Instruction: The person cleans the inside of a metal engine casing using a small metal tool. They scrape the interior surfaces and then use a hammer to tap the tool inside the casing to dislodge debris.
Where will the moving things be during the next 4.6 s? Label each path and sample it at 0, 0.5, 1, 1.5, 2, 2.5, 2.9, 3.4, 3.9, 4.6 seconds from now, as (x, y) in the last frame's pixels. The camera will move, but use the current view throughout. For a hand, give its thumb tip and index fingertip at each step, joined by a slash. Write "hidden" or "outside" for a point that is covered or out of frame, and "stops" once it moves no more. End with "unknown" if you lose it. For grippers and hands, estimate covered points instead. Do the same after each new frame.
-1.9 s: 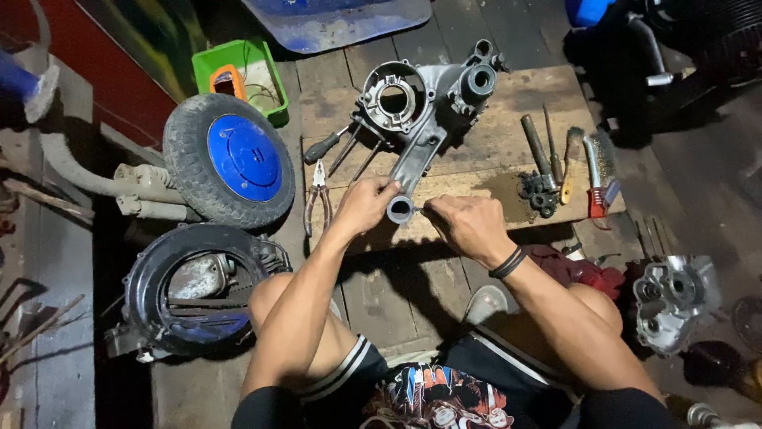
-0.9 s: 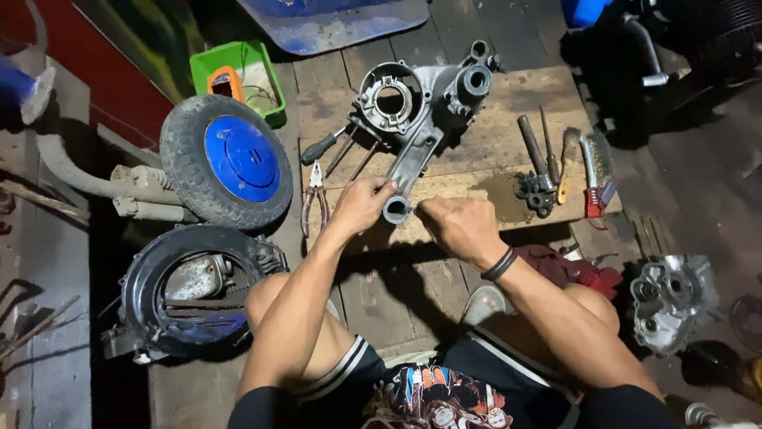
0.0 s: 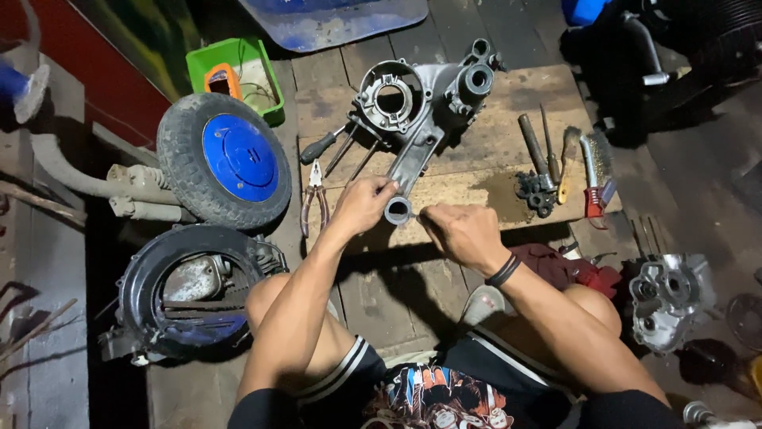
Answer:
small thin metal scraping tool: (421, 219) (420, 224) (420, 222) (421, 215) (420, 219) (418, 206) (420, 214) (414, 200) stops
left hand: (398, 188)/(399, 194) (394, 185)/(396, 189) (395, 186)/(398, 189) (398, 186)/(397, 194) (397, 186)/(397, 192) (395, 192)/(394, 197) (397, 190)/(397, 194) (397, 193)/(399, 196) (382, 213)/(388, 203) (382, 229)/(389, 202)
right hand: (429, 222)/(435, 224) (428, 229)/(434, 228) (429, 228)/(431, 225) (435, 216)/(434, 212) (428, 222)/(434, 222) (432, 208)/(433, 210) (431, 217)/(435, 218) (428, 203)/(424, 202) stops

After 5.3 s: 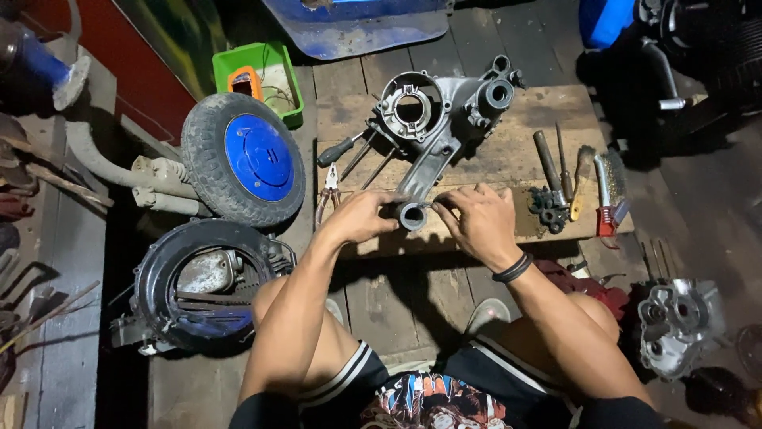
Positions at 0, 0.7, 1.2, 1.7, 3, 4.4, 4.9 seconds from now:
right hand: (440, 207)/(443, 203) (436, 208)/(442, 206) (434, 207)/(437, 204) (428, 210)/(433, 205) (432, 215)/(431, 208) (428, 213)/(434, 206) (430, 216)/(431, 212)

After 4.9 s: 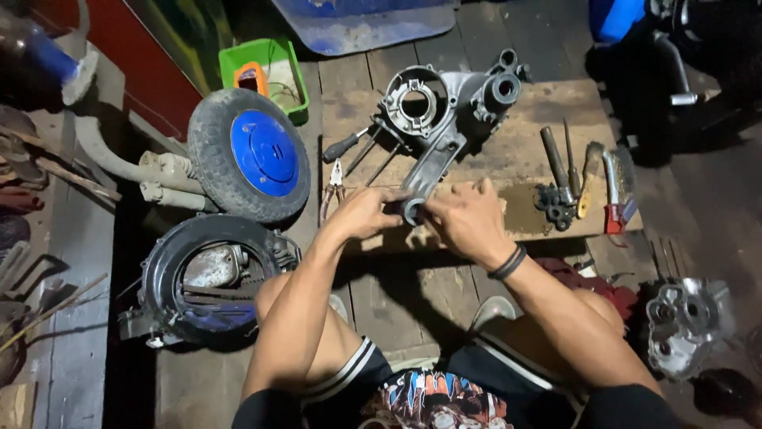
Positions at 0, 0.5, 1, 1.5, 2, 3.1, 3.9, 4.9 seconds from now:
small thin metal scraping tool: hidden hidden hidden hidden (434, 198) (456, 201) (453, 201) (443, 196)
right hand: (434, 215)/(435, 211) (437, 213)/(430, 212) (428, 217)/(428, 208) (430, 215)/(435, 210) (434, 205)/(445, 200) (467, 200)/(464, 196) (459, 205)/(464, 199) (448, 195)/(453, 193)

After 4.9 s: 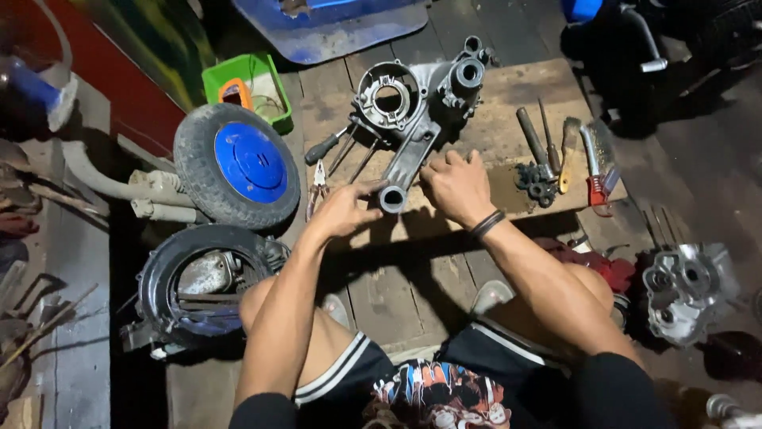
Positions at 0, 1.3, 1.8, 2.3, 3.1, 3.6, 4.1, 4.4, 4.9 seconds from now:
small thin metal scraping tool: (421, 182) (424, 172) (428, 162) (445, 144) (427, 148) (432, 133) (433, 140) (432, 140) (430, 157)
left hand: (387, 219)/(389, 190) (391, 217)/(388, 186) (391, 217)/(389, 187) (389, 216)/(388, 186) (391, 214)/(389, 185) (392, 215)/(390, 186) (391, 214)/(389, 184) (376, 177)/(376, 172) (379, 181)/(376, 182)
right hand: (426, 181)/(431, 178) (429, 185)/(442, 180) (437, 166)/(439, 172) (441, 149)/(442, 148) (433, 153)/(439, 159) (440, 145)/(438, 141) (436, 160)/(448, 156) (440, 156)/(443, 151) (429, 165)/(430, 162)

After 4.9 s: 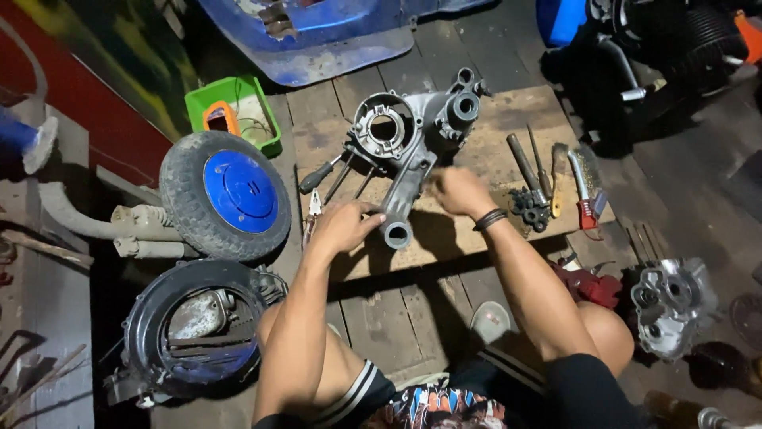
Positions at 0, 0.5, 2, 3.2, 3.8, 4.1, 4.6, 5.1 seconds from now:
grey metal engine casing with long arm: (419, 142) (418, 139) (419, 138) (417, 140) (418, 141) (419, 139) (425, 144) (433, 149)
small thin metal scraping tool: (429, 185) (416, 192) (428, 182) (421, 174) (422, 174) (443, 145) (485, 180) (479, 184)
left hand: (382, 214)/(378, 213) (376, 218)/(377, 211) (380, 218)/(376, 214) (378, 218)/(375, 217) (378, 221)/(378, 219) (380, 217)/(377, 213) (370, 207)/(358, 208) (385, 246)/(383, 239)
right hand: (429, 193)/(429, 189) (412, 196)/(418, 192) (432, 182)/(437, 182) (420, 177)/(427, 178) (421, 177)/(426, 178) (446, 161)/(448, 147) (494, 188)/(494, 178) (493, 189)/(490, 182)

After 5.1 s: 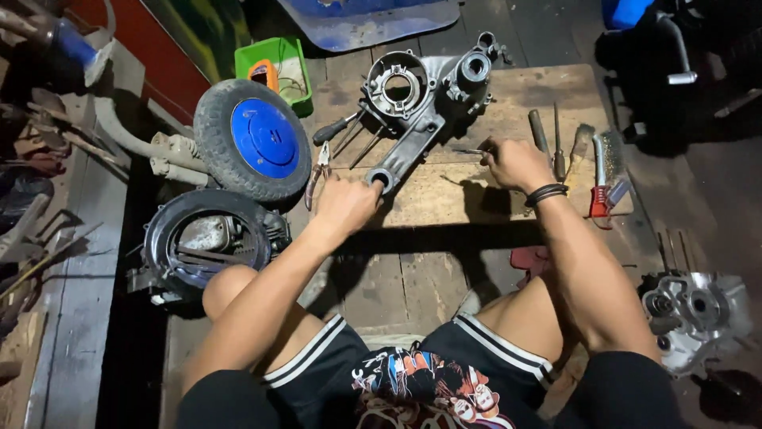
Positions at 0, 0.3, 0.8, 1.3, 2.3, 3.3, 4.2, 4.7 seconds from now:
grey metal engine casing with long arm: (430, 105) (433, 106) (430, 105) (421, 85) (421, 84) (418, 81) (420, 83) (421, 88)
small thin metal scraping tool: (479, 151) (486, 156) (487, 147) (446, 153) (403, 190) (398, 182) stops
left hand: (372, 196)/(373, 191) (379, 202)/(374, 188) (364, 184)/(364, 173) (362, 152)/(385, 148) (366, 154)/(401, 159) (363, 150)/(400, 154) (366, 152)/(401, 156) (365, 156)/(401, 160)
right hand: (490, 157)/(491, 152) (496, 163)/(497, 156) (485, 154)/(484, 147) (448, 157)/(456, 160) (408, 191)/(406, 190) (392, 184)/(393, 181) (387, 188)/(404, 191) (386, 183)/(400, 188)

